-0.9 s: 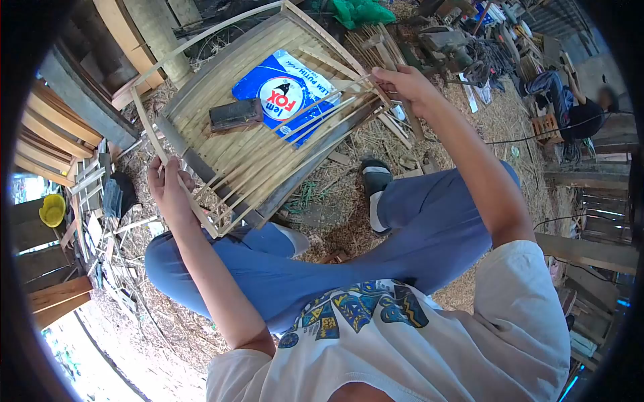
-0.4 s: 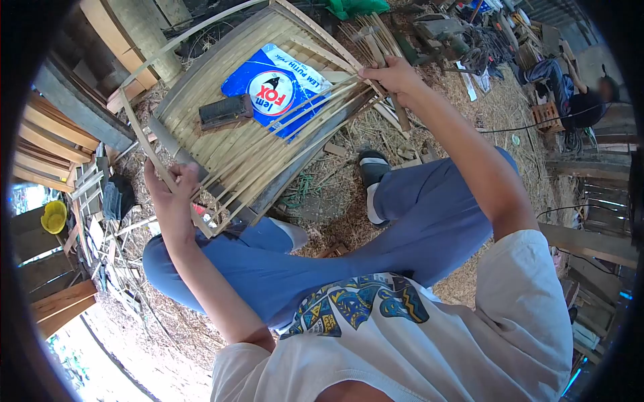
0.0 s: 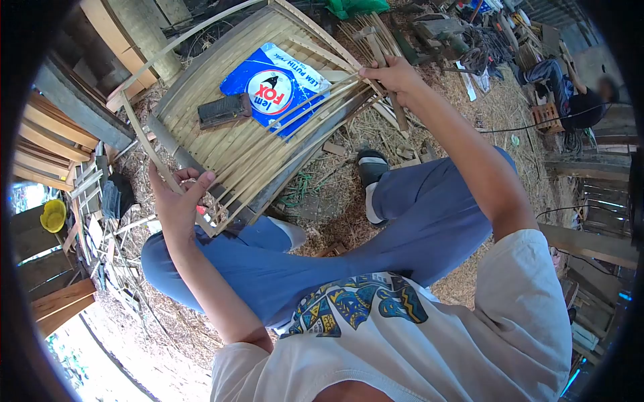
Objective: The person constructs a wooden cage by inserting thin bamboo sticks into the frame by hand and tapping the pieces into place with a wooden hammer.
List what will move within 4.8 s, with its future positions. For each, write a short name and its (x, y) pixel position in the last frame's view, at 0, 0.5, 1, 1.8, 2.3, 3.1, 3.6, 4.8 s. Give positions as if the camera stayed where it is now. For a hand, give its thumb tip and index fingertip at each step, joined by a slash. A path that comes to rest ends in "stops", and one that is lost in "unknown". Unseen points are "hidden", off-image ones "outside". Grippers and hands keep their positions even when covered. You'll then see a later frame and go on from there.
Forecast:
wooden cage frame with bamboo bars: (245, 109) (244, 109) (245, 107) (245, 106) (245, 106) (240, 123) (241, 124) (238, 118)
left hand: (209, 174)/(160, 160) (209, 173)/(159, 161) (211, 173)/(159, 160) (213, 172)/(160, 158) (215, 172)/(162, 160) (183, 170)/(161, 156) (198, 195)/(156, 156) (160, 173)/(165, 154)

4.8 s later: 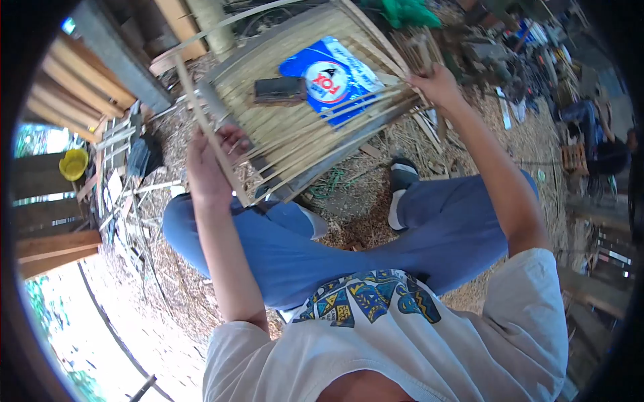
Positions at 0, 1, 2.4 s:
wooden cage frame with bamboo bars: (294, 98) (265, 100) (242, 94)
hammer with wooden handle: (436, 85) (352, 65) (352, 65)
left hand: (208, 132)/(216, 117) (196, 128)/(209, 129) (185, 122)/(198, 121)
right hand: (407, 77)/(420, 77) (293, 132)/(292, 123) (246, 166)/(274, 164)

